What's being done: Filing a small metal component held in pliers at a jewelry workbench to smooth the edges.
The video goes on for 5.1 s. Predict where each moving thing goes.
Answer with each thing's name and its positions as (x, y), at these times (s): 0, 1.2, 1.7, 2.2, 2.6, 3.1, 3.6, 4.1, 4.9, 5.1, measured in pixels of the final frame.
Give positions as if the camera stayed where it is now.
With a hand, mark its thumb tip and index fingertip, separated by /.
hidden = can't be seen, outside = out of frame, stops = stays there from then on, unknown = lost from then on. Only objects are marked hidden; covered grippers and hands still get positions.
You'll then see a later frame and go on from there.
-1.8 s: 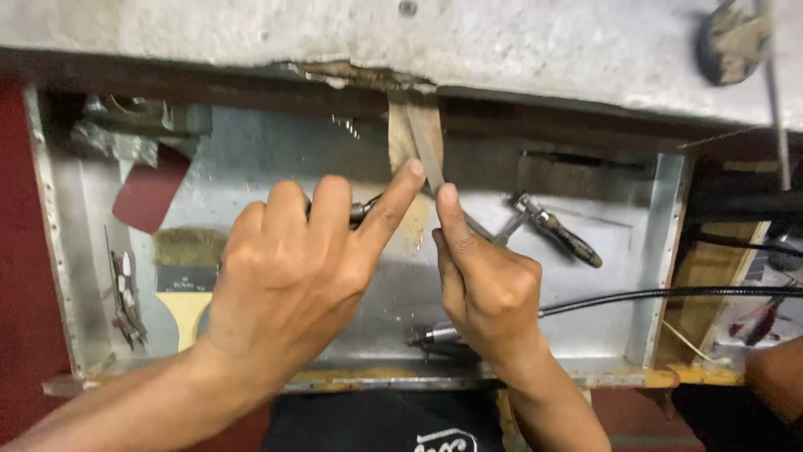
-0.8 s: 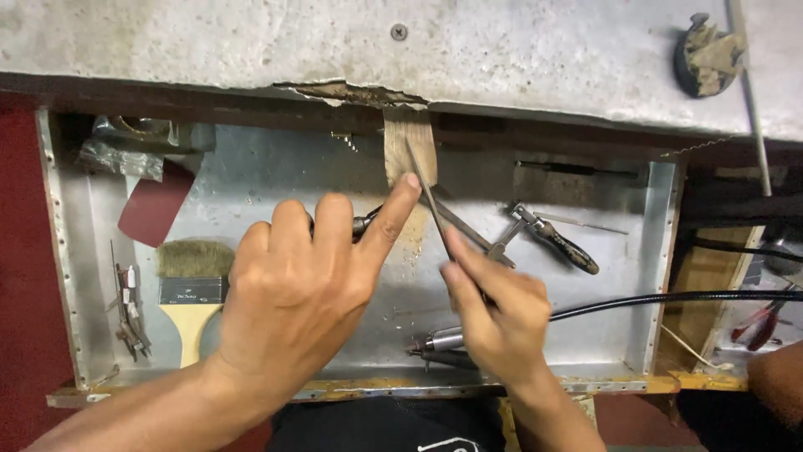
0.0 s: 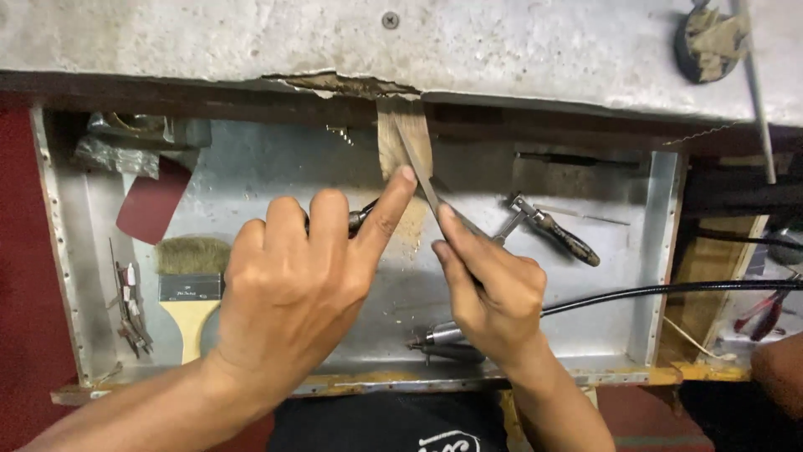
flat pointed steel file: (432, 197) (429, 193) (435, 203) (438, 228) (435, 206) (447, 228) (454, 200) (537, 154) (494, 279) (488, 284)
red-handled pliers: (351, 221) (350, 221) (350, 223) (349, 224) (348, 223) (347, 222) (360, 236) (380, 333) (330, 354) (320, 367)
tiny metal jewelry component: hidden hidden hidden hidden hidden hidden (405, 181) (439, 284) (426, 318) (418, 322)
left hand: (331, 220)/(415, 164) (327, 228)/(419, 165) (334, 221)/(416, 166) (333, 223)/(412, 164) (336, 221)/(414, 160) (326, 223)/(413, 166) (375, 260)/(387, 181) (399, 354)/(431, 272) (383, 367)/(372, 329) (375, 372)/(354, 347)
right hand: (441, 243)/(449, 213) (442, 245)/(449, 215) (442, 243)/(450, 215) (445, 263)/(453, 232) (443, 246)/(452, 217) (456, 266)/(464, 234) (462, 248)/(472, 214) (493, 200)/(494, 185) (433, 320)/(438, 305) (423, 328)/(429, 308)

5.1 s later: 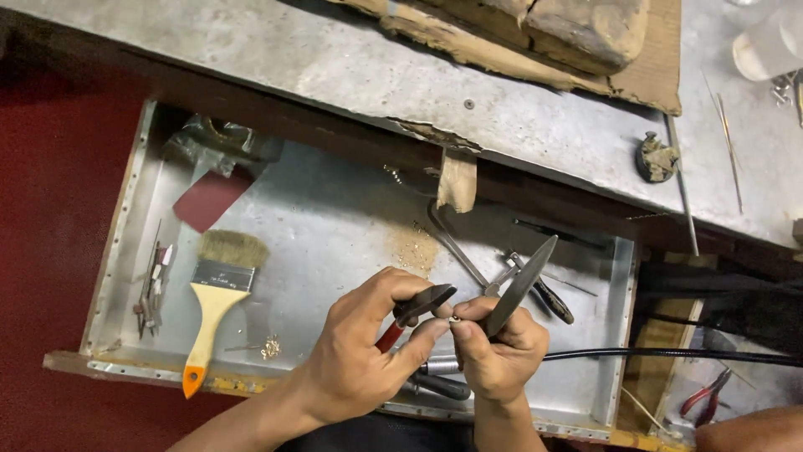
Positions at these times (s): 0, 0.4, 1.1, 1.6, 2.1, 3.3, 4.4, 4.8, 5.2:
flat pointed steel file: (514, 295) (504, 307) (467, 318) (464, 336) (502, 301) (494, 323) (496, 252) (472, 242) (463, 230)
red-handled pliers: (405, 316) (389, 346) (383, 327) (383, 350) (393, 323) (409, 315) (410, 282) (394, 206) (399, 207)
tiny metal jewelry component: (454, 320) (437, 340) (428, 329) (429, 324) (429, 317) (441, 317) (448, 271) (453, 202) (457, 208)
left hand: (445, 326)/(436, 303) (428, 355)/(418, 332) (422, 343)/(411, 317) (420, 357)/(409, 337) (423, 327)/(419, 304) (442, 326)/(432, 296) (395, 297)/(424, 264) (385, 204)/(451, 195) (386, 198)/(456, 202)
right hand: (460, 323)/(463, 311) (448, 334)/(452, 326) (442, 328)/(435, 322) (437, 342)/(433, 332) (463, 318)/(452, 306) (443, 325)/(444, 313) (471, 286)/(492, 266) (480, 282)/(488, 241) (473, 271)/(477, 235)

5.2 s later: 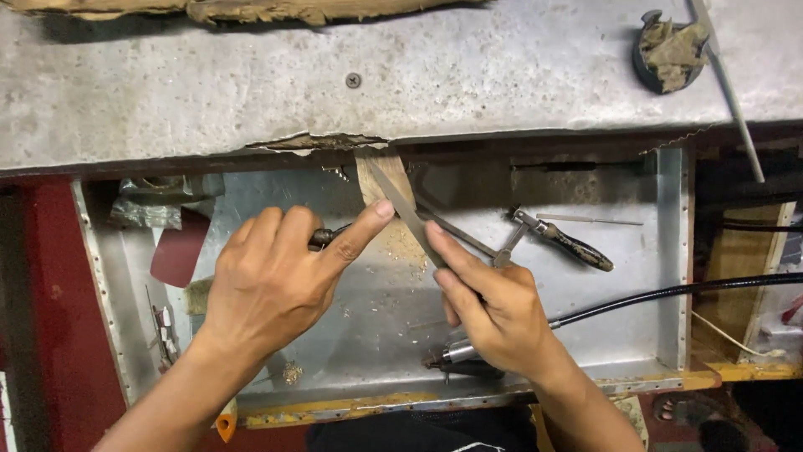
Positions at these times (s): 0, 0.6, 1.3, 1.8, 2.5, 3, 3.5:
flat pointed steel file: (418, 230) (433, 253) (419, 235) (426, 233) (437, 252) (430, 243) (441, 264)
red-handled pliers: (320, 239) (320, 239) (321, 240) (319, 240) (322, 241) (319, 236) (278, 261)
tiny metal jewelry component: (395, 212) (395, 212) (394, 213) (395, 210) (393, 212) (388, 206) (346, 210)
left hand: (307, 227)/(386, 210) (296, 229)/(383, 209) (294, 235)/(381, 210) (297, 230)/(384, 208) (307, 230)/(381, 208) (314, 224)/(373, 206) (304, 257)/(313, 219)
right hand: (443, 276)/(434, 232) (450, 295)/(448, 253) (443, 277)/(436, 250) (447, 277)/(444, 239) (457, 290)/(454, 252) (458, 282)/(432, 246) (450, 300)/(449, 259)

